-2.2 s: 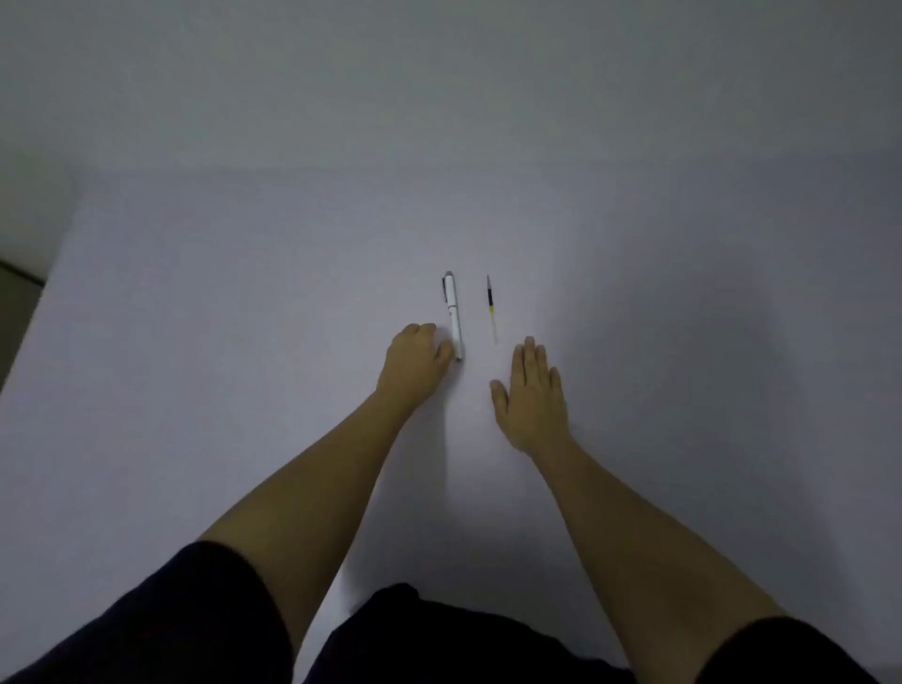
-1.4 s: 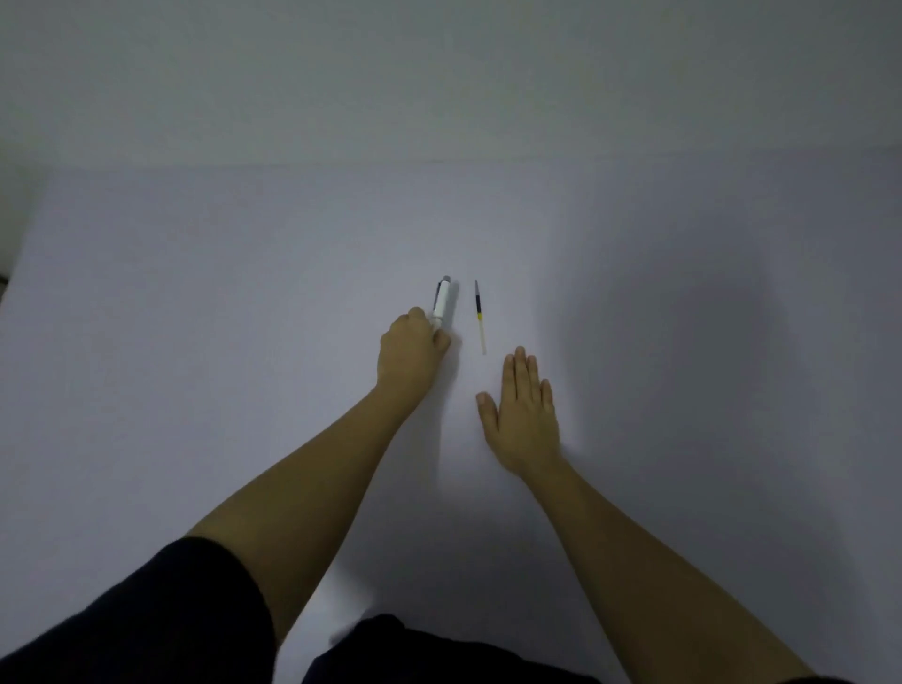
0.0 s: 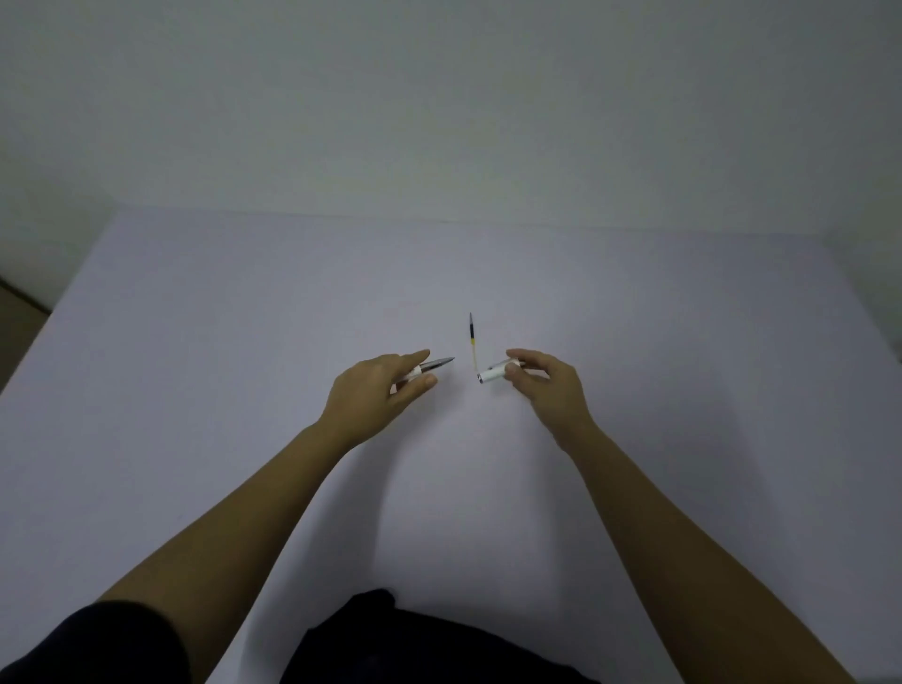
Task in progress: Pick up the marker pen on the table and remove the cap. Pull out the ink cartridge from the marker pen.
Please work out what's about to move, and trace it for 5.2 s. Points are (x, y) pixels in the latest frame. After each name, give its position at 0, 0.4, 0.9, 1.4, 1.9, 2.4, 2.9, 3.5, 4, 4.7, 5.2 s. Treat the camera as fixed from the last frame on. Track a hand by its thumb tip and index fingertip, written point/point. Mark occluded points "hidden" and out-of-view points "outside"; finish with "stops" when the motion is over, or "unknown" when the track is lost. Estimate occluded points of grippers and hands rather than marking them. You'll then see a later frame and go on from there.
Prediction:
white pen barrel: (407, 377) (421, 368) (407, 365) (439, 372) (449, 357) (444, 352) (442, 351) (440, 350) (440, 351) (435, 359) (408, 362)
white pen cap with clip: (496, 371) (489, 405) (479, 395) stops
silver pen tip section: (437, 362) (452, 354) (436, 351) (474, 371) (487, 355) (479, 350) (485, 348) (479, 347) (484, 345) (477, 354) (503, 360)
left hand: (435, 372)/(430, 346) (439, 359)/(440, 348) (422, 357)/(425, 350) (442, 376)/(447, 372) (453, 358)/(450, 366) (448, 353)/(450, 361) (448, 350)/(452, 358) (446, 349)/(453, 353) (445, 352)/(452, 354) (437, 360)/(445, 363) (413, 362)/(424, 367)
right hand: (508, 366)/(507, 354) (498, 398)/(503, 389) (498, 393)/(502, 387) (482, 341)/(473, 360) (477, 358)/(474, 353) (484, 348)/(475, 355) (482, 351)/(476, 334) (477, 343)/(472, 343) (474, 343)/(473, 328) (483, 350)/(478, 348) (509, 361)/(504, 356)

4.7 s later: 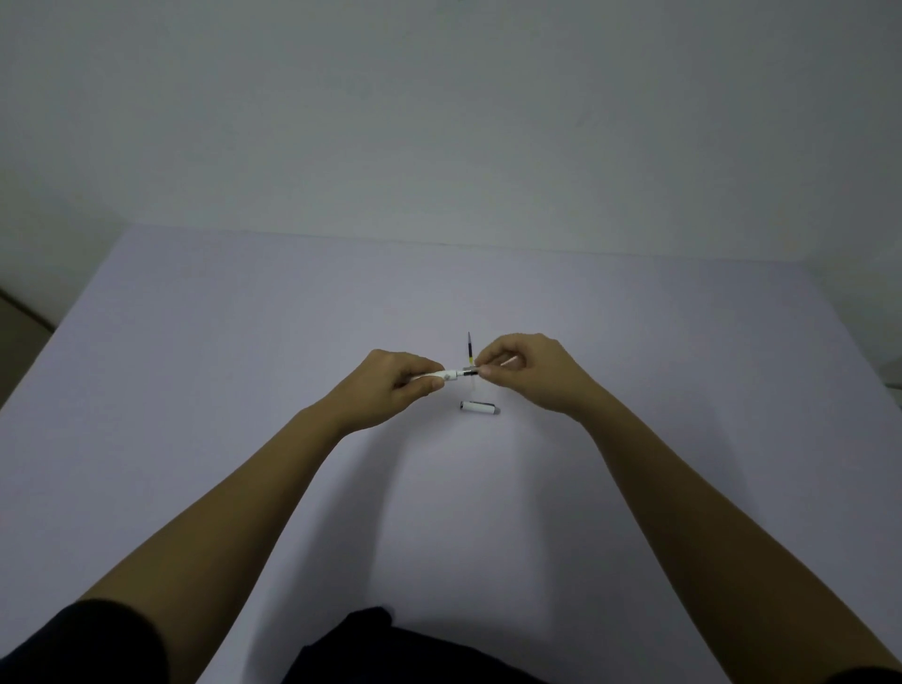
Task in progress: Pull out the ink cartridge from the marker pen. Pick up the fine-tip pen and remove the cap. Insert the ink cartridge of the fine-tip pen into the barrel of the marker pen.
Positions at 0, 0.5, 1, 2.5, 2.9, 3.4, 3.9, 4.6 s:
white pen barrel: (435, 375) (409, 379) (413, 371) (422, 342) (424, 340) (404, 336) (423, 329) (439, 315)
silver pen tip section: (476, 371) (500, 378) (479, 426) (479, 414) stops
white ink cartridge: hidden (441, 363) (445, 354) (486, 357) stops
black and yellow ink cartridge: (471, 360) (471, 360) (471, 360) (471, 360) (469, 354) (458, 348) (483, 293) (468, 301)
left hand: (437, 376)/(444, 380) (413, 378)/(424, 383) (417, 369)/(427, 373) (427, 339)/(434, 343) (429, 337)/(435, 342) (410, 331)/(414, 337) (427, 327)/(434, 333) (446, 312)/(454, 311)
right hand: (482, 367)/(477, 366) (506, 379)/(502, 374) (479, 428)/(484, 426) (482, 344)/(489, 346) (472, 340)/(481, 340) (459, 340)/(465, 335) (492, 291)/(493, 288) (475, 306)/(469, 301)

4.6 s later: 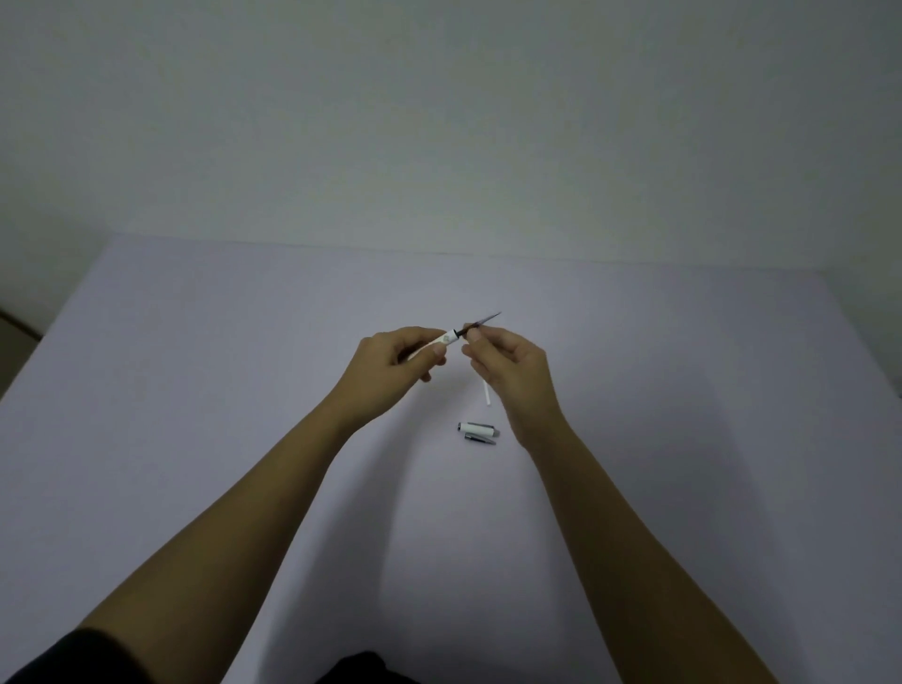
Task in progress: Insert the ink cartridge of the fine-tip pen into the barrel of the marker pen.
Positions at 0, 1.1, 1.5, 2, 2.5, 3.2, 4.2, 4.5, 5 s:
white pen barrel: (433, 344) (408, 350) (402, 392) (407, 391) (412, 388) (420, 385) (422, 372) (428, 372) (433, 373)
silver pen tip section: (479, 439) (475, 447) (487, 387) (477, 379) (468, 381) (461, 382) (466, 364) (473, 364) (482, 364)
black and yellow ink cartridge: (464, 331) (433, 335) (432, 386) (438, 385) (443, 385) hidden hidden hidden hidden
left hand: (440, 342)/(449, 338) (411, 347)/(420, 349) (409, 393)/(415, 396) (414, 394)/(421, 399) (417, 391)/(425, 395) (428, 388)/(435, 393) (431, 374)/(438, 378) (435, 374)/(446, 376) (434, 374)/(453, 373)
right hand: (471, 334)/(465, 329) (481, 446)/(485, 448) (497, 392)/(490, 385) (489, 378)/(481, 372) (482, 379)/(473, 369) (473, 372)/(466, 379) (478, 356)/(476, 358) (477, 365)/(475, 352) (483, 364)/(480, 352)

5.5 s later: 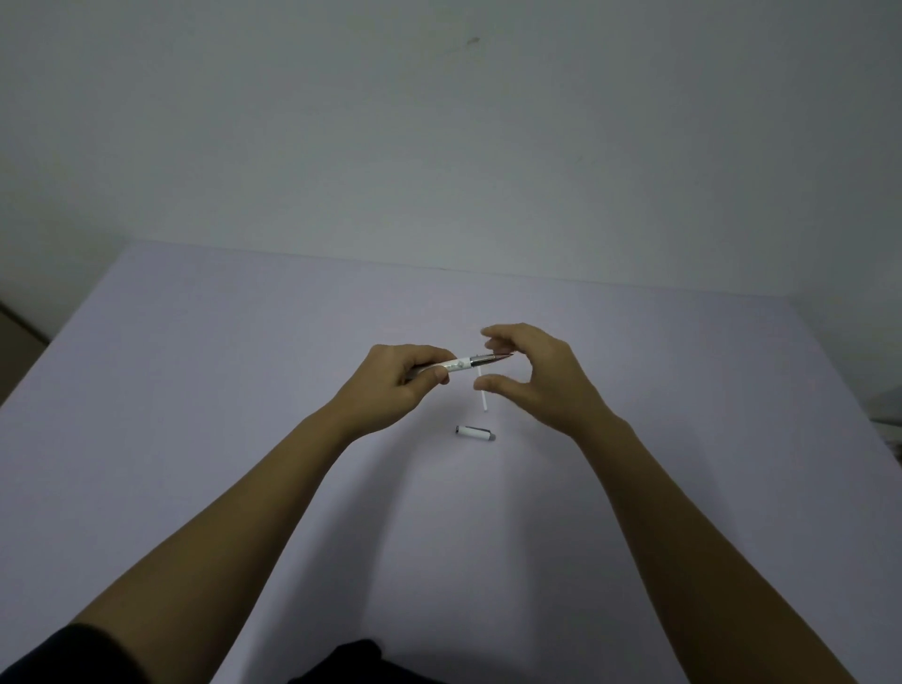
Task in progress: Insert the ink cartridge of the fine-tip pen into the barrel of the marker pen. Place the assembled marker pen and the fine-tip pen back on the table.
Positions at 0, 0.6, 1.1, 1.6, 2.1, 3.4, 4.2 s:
white pen barrel: (441, 365) (442, 364) (444, 364) (429, 361) (411, 356) (417, 377) (445, 379)
white pen cap with clip: (475, 433) (475, 433) (475, 433) (475, 433) (472, 430) (456, 371) (449, 354)
silver pen tip section: (488, 358) (489, 356) (488, 358) (472, 351) (453, 346) hidden hidden
left hand: (442, 367)/(456, 369) (442, 364)/(457, 365) (444, 364)/(459, 365) (428, 363)/(445, 367) (409, 357)/(425, 359) (415, 376)/(426, 378) (445, 379)/(437, 396)
right hand: (479, 371)/(482, 348) (481, 363)/(482, 349) (482, 361)/(484, 357) (482, 358)/(480, 332) (479, 430)/(481, 430) (468, 368)/(457, 361) (489, 429)/(509, 410)

